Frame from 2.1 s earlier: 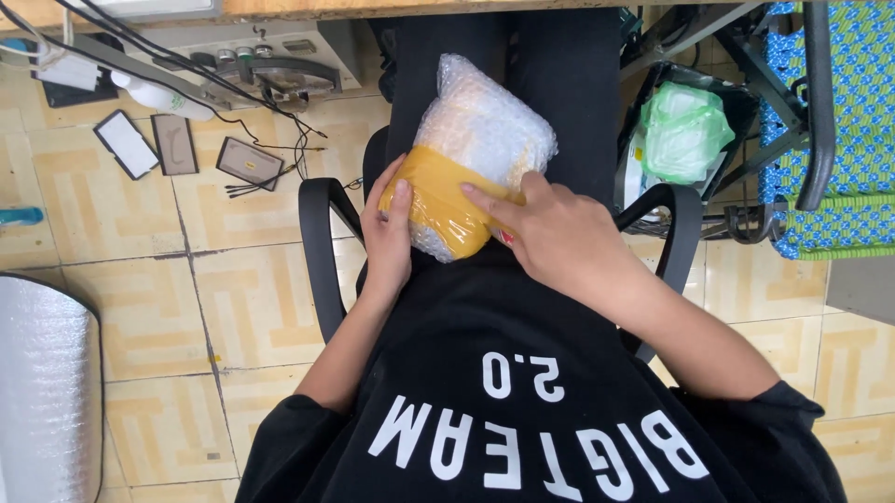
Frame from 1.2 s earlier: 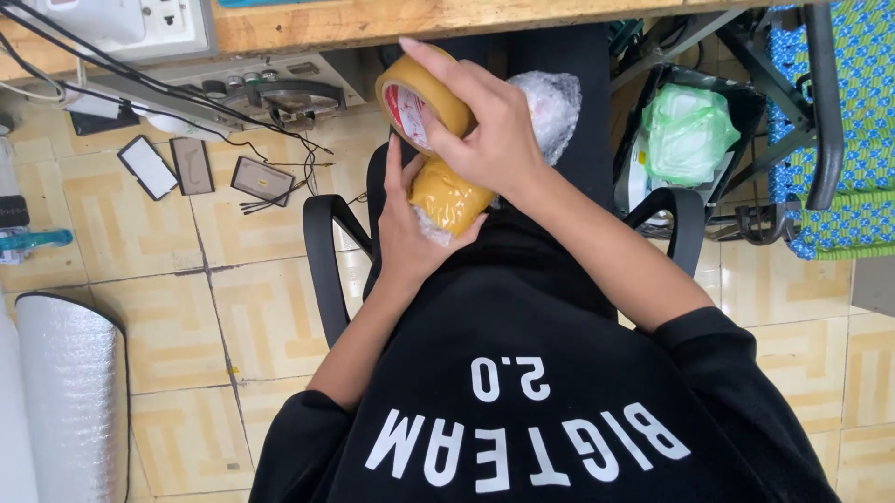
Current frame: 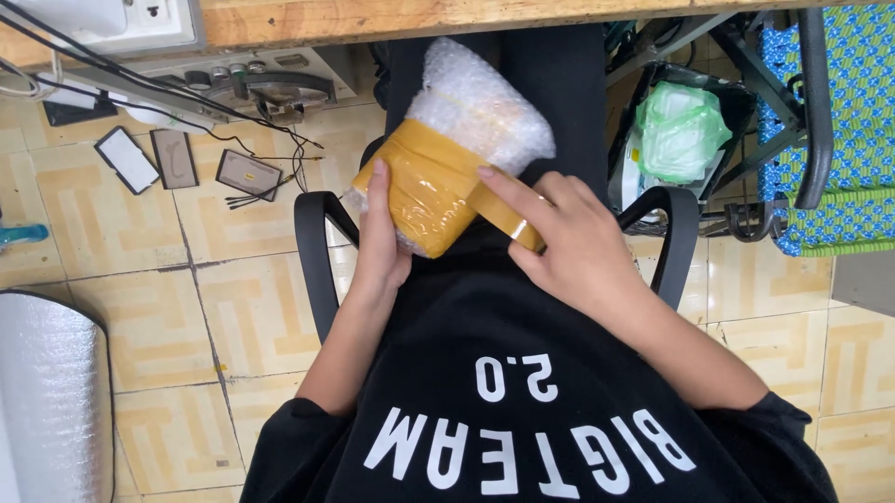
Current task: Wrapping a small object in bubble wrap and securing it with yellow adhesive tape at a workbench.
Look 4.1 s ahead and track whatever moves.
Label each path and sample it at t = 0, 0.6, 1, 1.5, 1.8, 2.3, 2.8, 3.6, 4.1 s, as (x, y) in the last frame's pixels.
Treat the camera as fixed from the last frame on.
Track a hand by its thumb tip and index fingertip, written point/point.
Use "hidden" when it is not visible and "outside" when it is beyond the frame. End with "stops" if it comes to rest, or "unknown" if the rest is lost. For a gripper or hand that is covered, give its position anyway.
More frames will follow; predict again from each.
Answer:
bubble-wrapped package with yellow tape: (450, 149) (485, 164) (459, 156) (445, 146) (436, 153) (458, 217) (441, 192) (432, 173) (418, 162)
roll of yellow tape: (509, 214) (448, 122) (425, 118) (508, 194) (490, 195) (488, 192) (422, 118) (498, 222) (473, 218)
left hand: (386, 143)/(408, 164) (444, 230)/(389, 152) (478, 202)/(401, 166) (435, 170)/(398, 124) (379, 154)/(393, 147) (400, 204)/(387, 223) (446, 201)/(421, 151) (412, 183)/(407, 132) (403, 203)/(387, 147)
right hand: (517, 241)/(485, 177) (466, 136)/(452, 85) (425, 120)/(392, 86) (518, 218)/(463, 160) (495, 210)/(458, 156) (481, 221)/(498, 167) (431, 147)/(413, 64) (492, 247)/(445, 190) (472, 240)/(426, 185)

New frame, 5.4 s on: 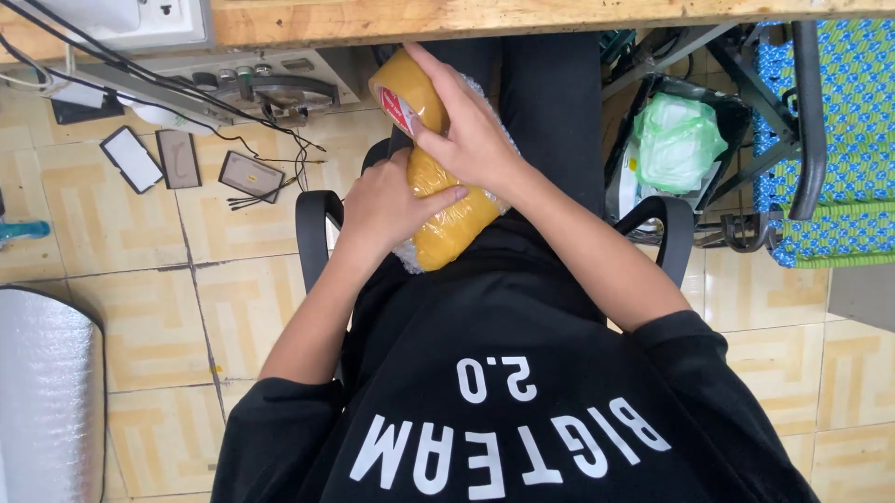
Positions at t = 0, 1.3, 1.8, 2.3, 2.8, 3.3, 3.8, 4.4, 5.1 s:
bubble-wrapped package with yellow tape: (450, 189) (438, 168) (433, 177) (475, 183) (421, 203) (418, 204) (424, 196) (415, 190) (438, 228)
roll of yellow tape: (407, 95) (496, 202) (493, 191) (495, 143) (406, 106) (434, 154) (498, 231) (491, 220) (506, 230)
left hand: (466, 188)/(418, 162) (418, 171)/(397, 140) (427, 167)/(421, 129) (493, 218)/(485, 132) (433, 213)/(398, 158) (437, 192)/(411, 170) (431, 197)/(406, 156) (411, 194)/(383, 149) (463, 244)/(445, 155)
right hand: (411, 114)/(414, 39) (505, 211)/(458, 165) (506, 198)/(466, 146) (502, 146)/(484, 83) (415, 136)/(397, 64) (421, 155)/(400, 111) (496, 248)/(465, 204) (501, 232)/(445, 187) (474, 232)/(493, 173)

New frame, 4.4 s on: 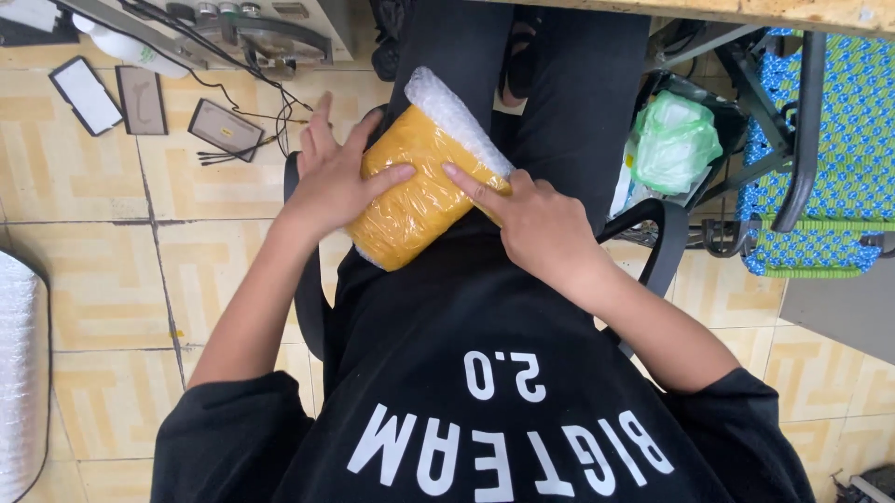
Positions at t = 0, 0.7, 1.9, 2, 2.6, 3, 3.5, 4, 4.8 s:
bubble-wrapped package with yellow tape: (422, 168) (448, 211) (427, 185) (423, 180) (434, 173) (418, 150) (418, 154) (405, 178) (415, 178)
roll of yellow tape: (499, 207) (530, 221) (478, 119) (496, 143) (529, 230) (502, 192) (510, 201) (448, 77) (433, 78)
left hand: (418, 172)/(390, 119) (476, 231)/(461, 133) (479, 181)/(416, 132) (481, 181)/(417, 128) (458, 172)/(414, 124) (453, 142)/(405, 40) (469, 170)/(403, 32) (413, 123)/(422, 104) (476, 216)/(413, 107)
right hand: (508, 220)/(455, 168) (492, 220)/(530, 160) (476, 146)/(471, 57) (492, 169)/(489, 81) (521, 244)/(500, 185) (508, 217)/(481, 154) (493, 218)/(531, 142) (443, 134)/(472, 94) (423, 104)/(444, 65)

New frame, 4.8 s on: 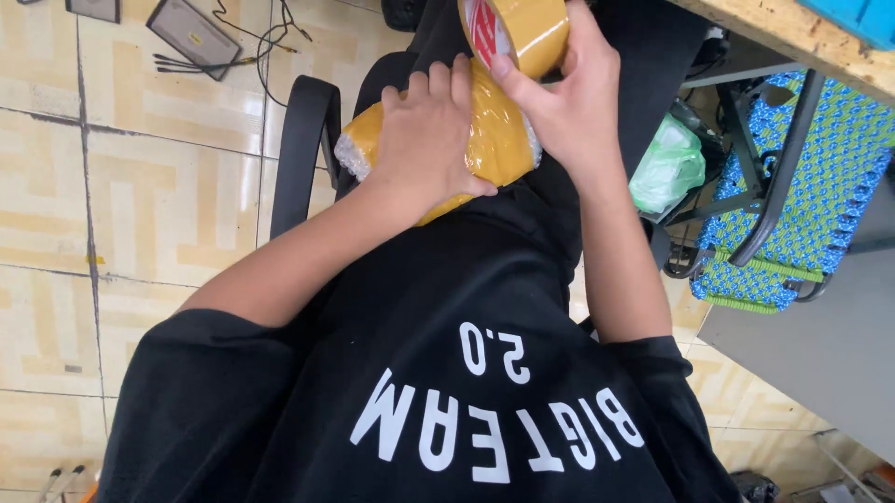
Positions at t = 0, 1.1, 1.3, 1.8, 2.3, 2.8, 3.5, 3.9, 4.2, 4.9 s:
bubble-wrapped package with yellow tape: (441, 140) (461, 132) (464, 126) (459, 131) (505, 127) (566, 134) (490, 123) (486, 126) (494, 129) (512, 135)
roll of yellow tape: (515, 31) (550, 195) (528, 168) (524, 169) (563, 184) (664, 231) (514, 22) (517, 21) (513, 15) (639, 82)
left hand: (494, 194)/(459, 60) (482, 173)/(445, 61) (475, 170)/(448, 31) (547, 145)/(537, 11) (524, 176)/outside (554, 163)/(591, 6) (481, 92)/(493, 50) (471, 97)/(487, 67) (495, 111)/(511, 86) (493, 64)/(519, 22)
right hand: (497, 57)/(530, 19) (529, 201)/(565, 191) (509, 182)/(543, 161) (503, 181)/(536, 142) (516, 224)/(557, 189) (617, 299)/(711, 200) (480, 40)/(547, 10) (487, 25)/(548, 14) (472, 18)/(546, 17) (603, 86)/(676, 61)

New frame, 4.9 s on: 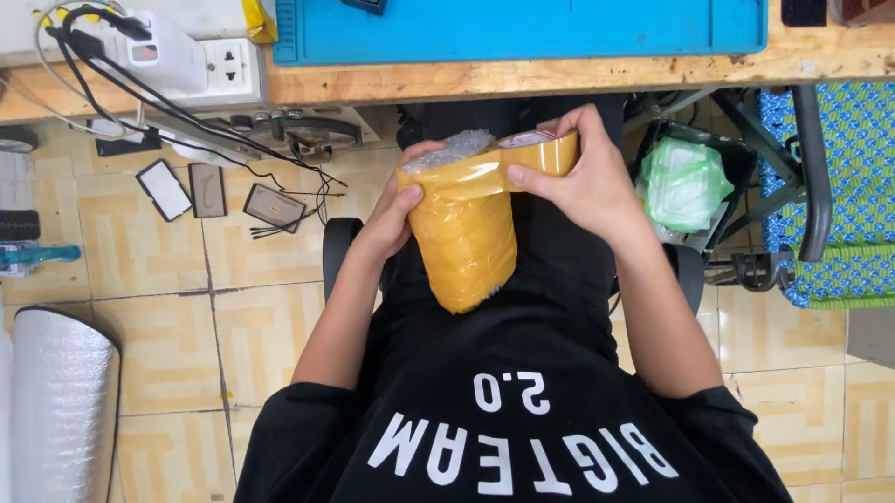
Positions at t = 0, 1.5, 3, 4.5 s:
roll of yellow tape: (538, 158) (552, 150) (512, 132) (521, 130)
scissors with tan handles: hidden hidden (877, 12) (610, 150)
left hand: (421, 184)/(443, 145) (506, 174)/(541, 125) (472, 155)/(485, 131) (493, 154)/(498, 138)
right hand: (510, 170)/(562, 134) (532, 191)/(572, 115) (883, 70)/outside (614, 190)/(605, 124)

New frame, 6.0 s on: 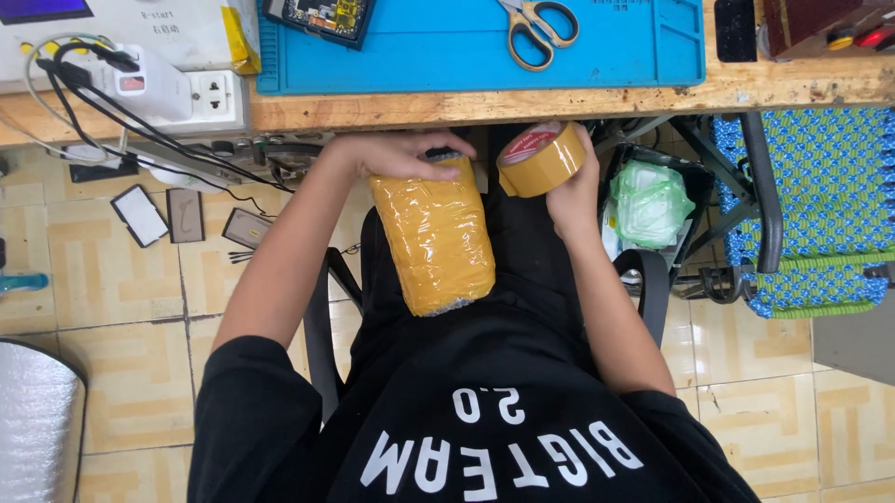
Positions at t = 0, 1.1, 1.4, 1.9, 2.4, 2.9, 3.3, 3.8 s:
roll of yellow tape: (540, 159) (563, 249) (496, 300) (525, 289) (539, 296) (534, 317) (445, 313) (440, 292)
left hand: (463, 177)/(467, 142) (506, 250)/(505, 240) (464, 268)/(464, 269) (403, 275)/(400, 280) (394, 310)/(395, 309) (456, 237)/(455, 235) (388, 160)/(391, 163) (379, 142)/(380, 153)
right hand: (537, 147)/(555, 116) (557, 226)/(610, 222) (506, 326)/(522, 304) (515, 333)/(543, 304) (525, 330)/(529, 284) (522, 315)/(503, 292) (435, 297)/(431, 261) (430, 269)/(426, 236)

